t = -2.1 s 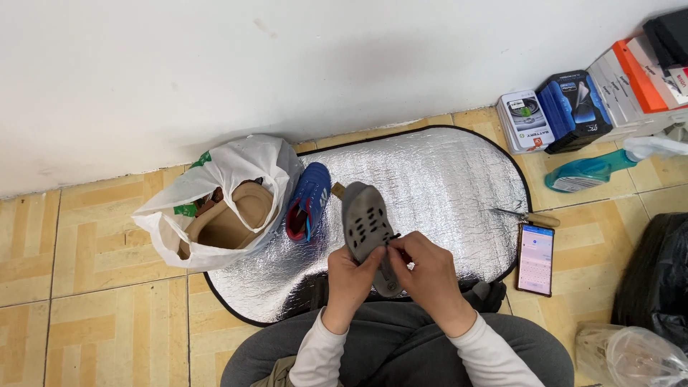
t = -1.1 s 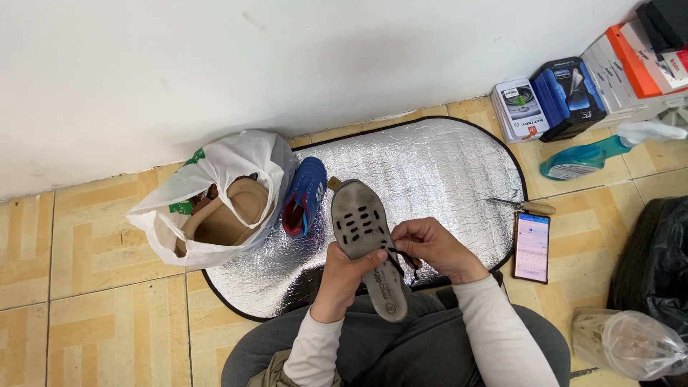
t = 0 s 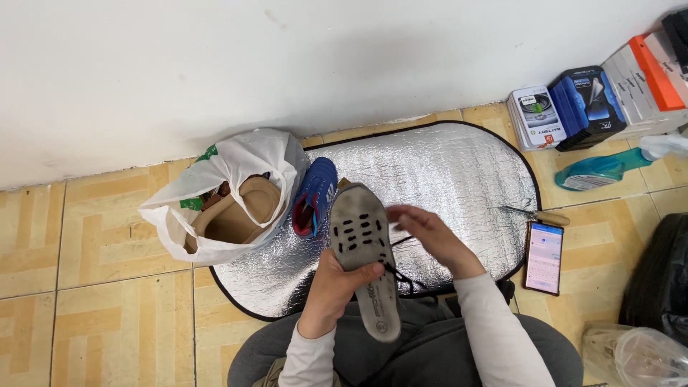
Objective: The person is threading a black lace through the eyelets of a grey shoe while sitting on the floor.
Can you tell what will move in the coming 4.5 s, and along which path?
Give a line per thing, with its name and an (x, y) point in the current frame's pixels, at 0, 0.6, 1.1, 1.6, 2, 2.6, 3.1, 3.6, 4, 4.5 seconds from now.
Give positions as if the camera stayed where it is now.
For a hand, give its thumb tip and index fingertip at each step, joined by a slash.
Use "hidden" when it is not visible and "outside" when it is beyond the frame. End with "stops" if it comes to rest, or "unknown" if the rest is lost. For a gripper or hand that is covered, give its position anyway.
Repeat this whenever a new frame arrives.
grey perforated shoe insoles: (367, 257) (371, 261) (373, 265) (370, 264) (360, 245) (354, 226) (355, 226) (366, 240) (373, 241) (371, 244)
black lace: (402, 273) (401, 278) (407, 276) (416, 236) (425, 216) (418, 207) (402, 234) (401, 254) (405, 248) (401, 252)
left hand: (380, 271)/(377, 254) (385, 274)/(383, 255) (384, 275)/(384, 259) (382, 277)/(381, 256) (367, 250)/(367, 244) (360, 240)/(357, 225) (359, 242)/(361, 227) (381, 249)/(376, 237) (393, 247)/(386, 239) (394, 247)/(389, 240)
right hand: (410, 222)/(399, 216) (405, 271)/(388, 272) (399, 261)/(400, 269) (443, 214)/(442, 224) (467, 199)/(466, 201) (434, 264)/(414, 258) (409, 223)/(401, 222) (406, 243)/(396, 241) (403, 241)/(395, 247) (401, 247)/(395, 253)

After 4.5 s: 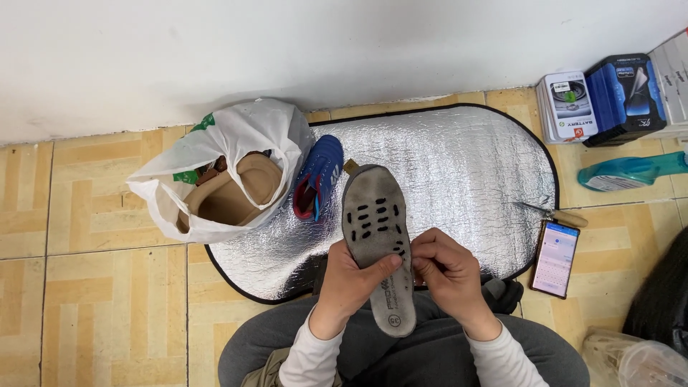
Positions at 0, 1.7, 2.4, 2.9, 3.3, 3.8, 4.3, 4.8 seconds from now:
grey perforated shoe insoles: (380, 247) (366, 226) (375, 232) (382, 237) (395, 236) (408, 235) (407, 229) (405, 227)
black lace: (412, 258) hidden (419, 283) (448, 228) (437, 233) (484, 227) (479, 236) (493, 238)
left hand: (405, 254)/(399, 243) (372, 231)/(365, 220) (379, 242)/(376, 230) (385, 250)/(383, 238) (398, 251)/(393, 238) (410, 252)/(407, 234) (409, 248)/(403, 234) (407, 245)/(402, 234)

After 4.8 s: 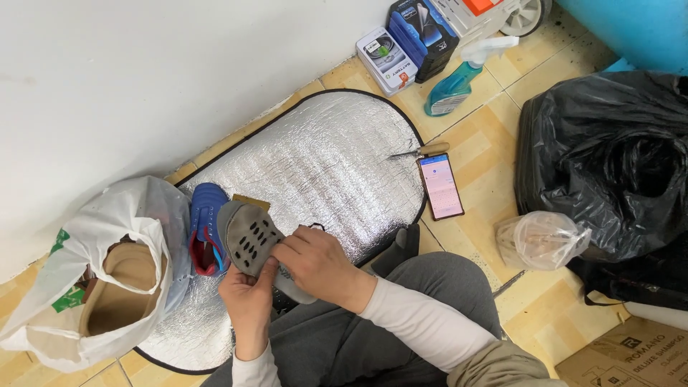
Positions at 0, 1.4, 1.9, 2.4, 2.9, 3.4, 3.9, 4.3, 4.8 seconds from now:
grey perforated shoe insoles: (262, 249) (246, 252) (247, 254) (265, 265) (266, 268) (265, 274) (247, 304) (234, 299) (229, 303)
black lace: (316, 227) (297, 241) (295, 242) (305, 275) (306, 278) (309, 281) (328, 226) (292, 301) (298, 288)
left hand: (272, 264)/(264, 256) (251, 263)/(245, 253) (251, 264)/(245, 255) (269, 285)/(263, 266) (285, 289)/(273, 267) (283, 287)/(268, 269) (262, 320)/(256, 288) (248, 314)/(243, 286) (238, 314)/(235, 286)
right hand: (284, 261)/(276, 254) (452, 197)/(468, 180) (450, 191)/(472, 181) (316, 240)/(297, 235) (297, 266)/(290, 265) (284, 250)/(279, 247) (352, 164)/(357, 162) (277, 291)/(269, 304) (278, 254)/(272, 256)

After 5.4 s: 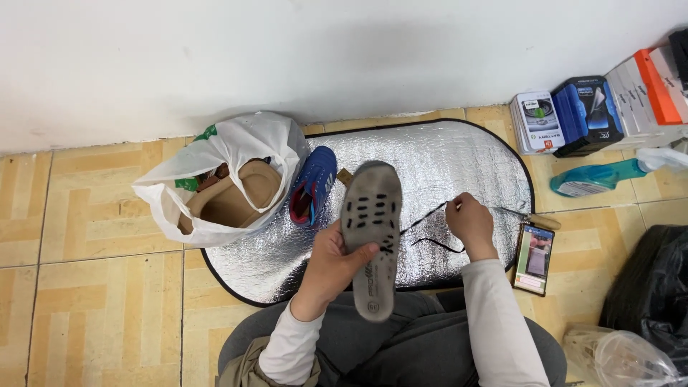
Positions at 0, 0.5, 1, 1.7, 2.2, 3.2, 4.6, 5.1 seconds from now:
grey perforated shoe insoles: (372, 236) (356, 220) (370, 235) (362, 226) (364, 227) (365, 227) (378, 241) (375, 238)
black lace: (429, 215) (406, 225) (387, 245) (404, 232) (396, 259) (388, 255) (399, 256) (395, 246)
left hand: (379, 245)/(374, 225) (365, 237)/(357, 216) (378, 251)/(372, 227) (374, 242)/(363, 222) (378, 237)/(364, 217) (363, 241)/(370, 237) (389, 264)/(386, 234) (385, 258)/(382, 231)
right hand: (451, 208)/(455, 206) (417, 254)/(414, 251) (382, 255)/(374, 259) (424, 226)/(407, 227) (394, 239)/(390, 243) (402, 263)/(396, 256) (401, 260)/(406, 254) (395, 250)/(409, 244)

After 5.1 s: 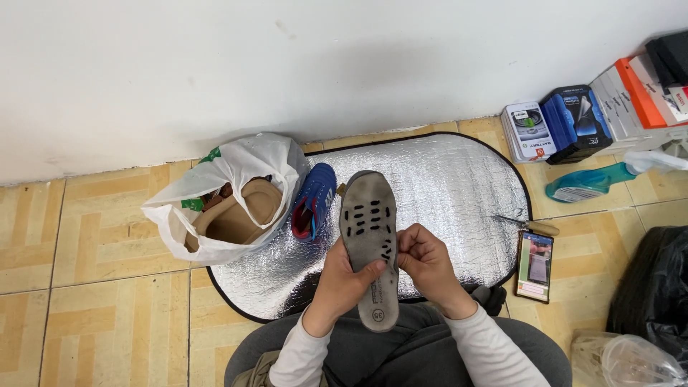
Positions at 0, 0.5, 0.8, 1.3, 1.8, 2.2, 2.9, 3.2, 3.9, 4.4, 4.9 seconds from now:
grey perforated shoe insoles: (371, 247) (364, 240) (370, 241) (358, 231) (365, 235) (354, 226) (364, 232) (370, 232) (381, 234) stops
black lace: (391, 255) (380, 249) (382, 248) (402, 259) (382, 257) (442, 302) (455, 251) (423, 248) (397, 246) (397, 241) (404, 247)
left hand: (381, 266)/(377, 241) (375, 250)/(367, 231) (377, 253)/(373, 235) (366, 247)/(358, 224) (368, 252)/(364, 225) (358, 240)/(346, 213) (369, 242)/(355, 225) (375, 242)/(363, 223) (381, 250)/(379, 232) (387, 249)/(381, 230) (387, 253)/(383, 235)
right hand: (391, 259)/(404, 252) (383, 258)/(383, 233) (385, 254)/(379, 255) (453, 272)/(455, 283) (390, 265)/(394, 266) (579, 381)/outside (567, 210)/(558, 205) (473, 243)/(445, 230) (402, 258)/(403, 239) (407, 251)/(402, 237) (412, 240)/(413, 230)

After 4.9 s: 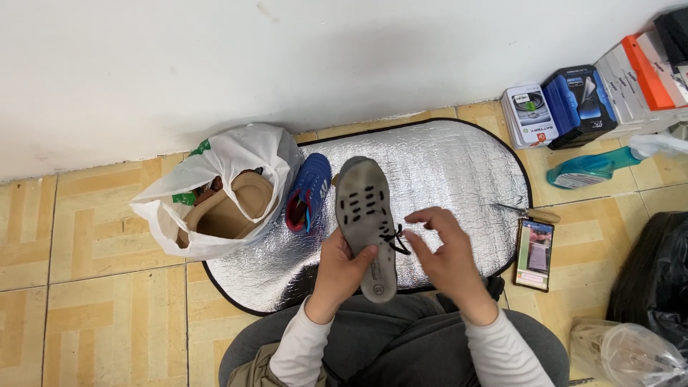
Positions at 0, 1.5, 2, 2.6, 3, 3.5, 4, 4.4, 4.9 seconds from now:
grey perforated shoe insoles: (368, 227) (352, 234) (354, 234) (341, 224) (293, 207) (307, 209) (321, 213) (345, 219) (359, 228)
black lace: (396, 240) (407, 239) (405, 260) (397, 218) (355, 259) (379, 230) (383, 237) (385, 248) (379, 239)
left hand: (378, 247)/(374, 228) (370, 256)/(364, 241) (370, 253)/(364, 239) (357, 245)/(347, 223) (312, 229)/(299, 208) (322, 237)/(312, 210) (333, 242)/(326, 211) (353, 241)/(349, 216) (372, 246)/(364, 227)
right hand: (403, 234)/(404, 222) (455, 202)/(460, 198) (385, 240)/(386, 250) (416, 215)/(417, 202) (390, 241)/(383, 222) (396, 263)/(382, 264) (394, 260)/(390, 259) (390, 232)/(378, 244) (384, 237)/(372, 245)

